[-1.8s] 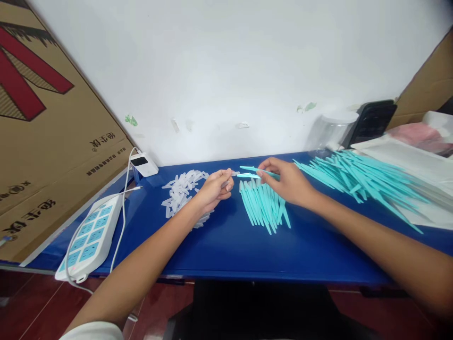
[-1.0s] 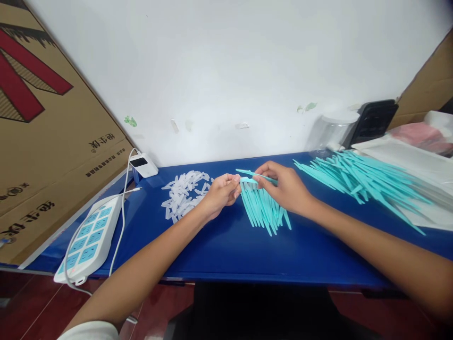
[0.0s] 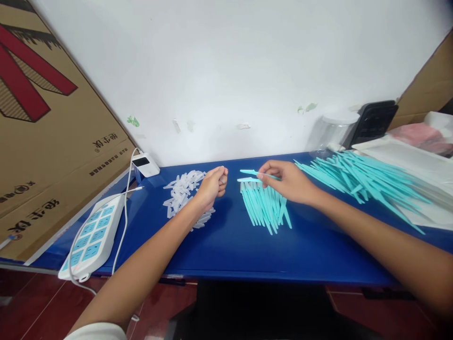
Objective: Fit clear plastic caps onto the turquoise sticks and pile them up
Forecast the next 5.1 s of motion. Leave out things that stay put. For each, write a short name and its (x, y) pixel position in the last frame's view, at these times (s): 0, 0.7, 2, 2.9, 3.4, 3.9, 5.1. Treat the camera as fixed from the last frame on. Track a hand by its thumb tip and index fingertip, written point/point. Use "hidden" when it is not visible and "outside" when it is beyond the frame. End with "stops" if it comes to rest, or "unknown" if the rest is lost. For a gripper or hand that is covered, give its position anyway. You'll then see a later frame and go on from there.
bunch of turquoise sticks: hidden hidden hidden (367, 175) (363, 166) (338, 137) (326, 132)
left hand: (228, 165)/(226, 175) (238, 171)/(236, 175) (252, 194)/(238, 204) (253, 197)/(246, 198) (252, 196)/(246, 197) stops
right hand: (257, 175)/(260, 178) (259, 179)/(260, 182) (271, 186)/(269, 181) (344, 179)/(359, 167) (350, 161)/(360, 165) (328, 139)/(341, 139) (305, 135)/(313, 132)

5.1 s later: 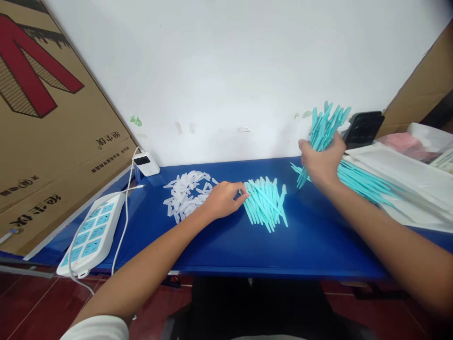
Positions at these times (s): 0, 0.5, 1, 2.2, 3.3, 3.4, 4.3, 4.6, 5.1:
bunch of turquoise sticks: (321, 138) (313, 147) (305, 154) hidden (284, 161) (282, 160) stops
left hand: (249, 194)/(244, 199) (249, 196)/(245, 200) (249, 195)/(244, 199) (248, 194)/(244, 198) (229, 171)/(232, 177) (231, 176)/(235, 177) (238, 180)/(243, 178) (241, 177)/(240, 184) (239, 176)/(241, 177)
right hand: (301, 140)/(309, 138) (297, 150)/(301, 146) (290, 156)/(293, 156) unknown

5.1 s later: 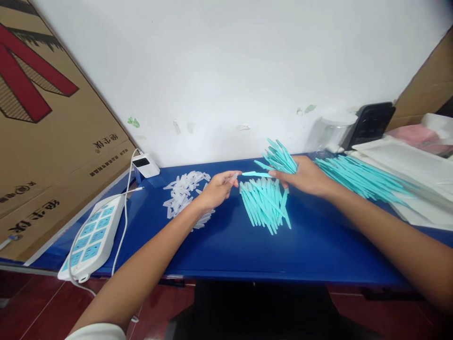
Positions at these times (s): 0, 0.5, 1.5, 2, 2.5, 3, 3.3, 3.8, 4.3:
bunch of turquoise sticks: (282, 161) (282, 161) (278, 167) (280, 165) (278, 166) (277, 167) (277, 169) (271, 172) (271, 173)
clear plastic cap: (236, 176) (240, 175) (247, 184) (247, 180) (244, 183) (244, 190) (245, 193) (240, 196) hidden
clear plastic cap: hidden hidden hidden hidden hidden (240, 175) (245, 178) (245, 183) (247, 184)
left hand: (240, 176)/(242, 176) (242, 176)/(239, 181) (250, 186)/(247, 190) (235, 179)/(239, 174) (235, 170)/(237, 172) (239, 174)/(238, 174) (243, 178)/(242, 176) (250, 184)/(247, 182) (255, 188)/(254, 182)
right hand: (268, 175)/(279, 176) (270, 174)/(281, 178) (267, 182)/(278, 185) (268, 177)/(279, 178) (267, 181)/(276, 184) (268, 183)/(273, 183) (267, 183)/(275, 185) (262, 187)/(269, 189) (261, 187)/(268, 188)

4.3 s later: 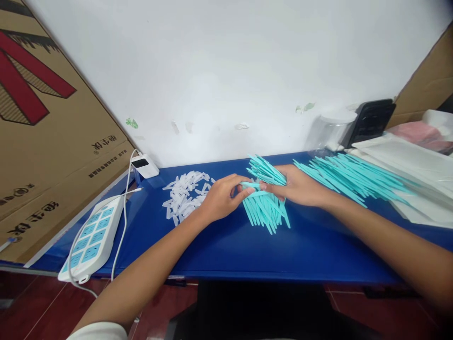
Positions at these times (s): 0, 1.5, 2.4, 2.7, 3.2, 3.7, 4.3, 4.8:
bunch of turquoise sticks: (269, 173) (278, 165) (277, 171) stops
left hand: (253, 188)/(252, 182) (251, 192)/(239, 201) (242, 184)/(234, 192) (218, 168)/(212, 175) (212, 176)/(211, 175) (220, 183)/(215, 184) (214, 182)/(214, 186) (221, 184)/(215, 187)
right hand: (259, 187)/(266, 188) (265, 174)/(273, 180) (261, 181)/(265, 184) (262, 180)/(270, 187) (264, 179)/(269, 186) (262, 186)/(270, 186) stops

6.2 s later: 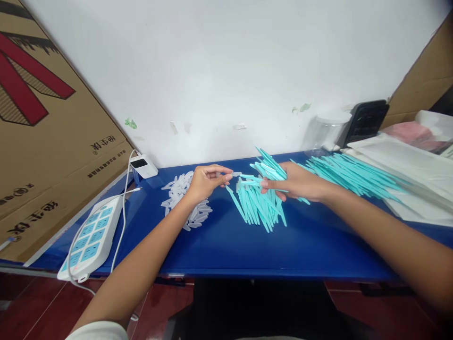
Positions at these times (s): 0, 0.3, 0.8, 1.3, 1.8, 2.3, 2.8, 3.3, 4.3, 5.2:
clear plastic cap: (236, 174) (236, 173) (239, 177) (241, 182) hidden hidden hidden hidden hidden hidden
clear plastic cap: hidden hidden hidden hidden (231, 174) (235, 175) (237, 175) (239, 180) (240, 181) hidden
left hand: (234, 177)/(232, 174) (233, 176)/(232, 172) (236, 179)/(235, 175) (242, 181)/(243, 178) (232, 168)/(232, 168) (234, 170)/(232, 176) (235, 170)/(231, 181) (240, 176)/(235, 185) (245, 180)/(239, 188) (241, 175)/(238, 182)

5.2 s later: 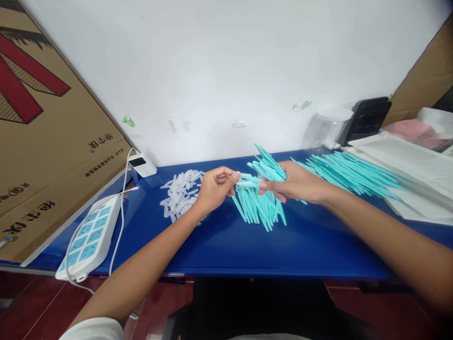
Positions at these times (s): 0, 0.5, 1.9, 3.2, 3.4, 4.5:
left hand: (241, 174)/(237, 180) (246, 184)/(244, 174) (238, 177)/(235, 175) (207, 175)/(205, 175) stops
right hand: (256, 188)/(266, 190) (254, 189)/(263, 190) (258, 181)/(276, 187) (259, 173)/(272, 178) (258, 177)/(271, 178) (264, 172)/(272, 174)

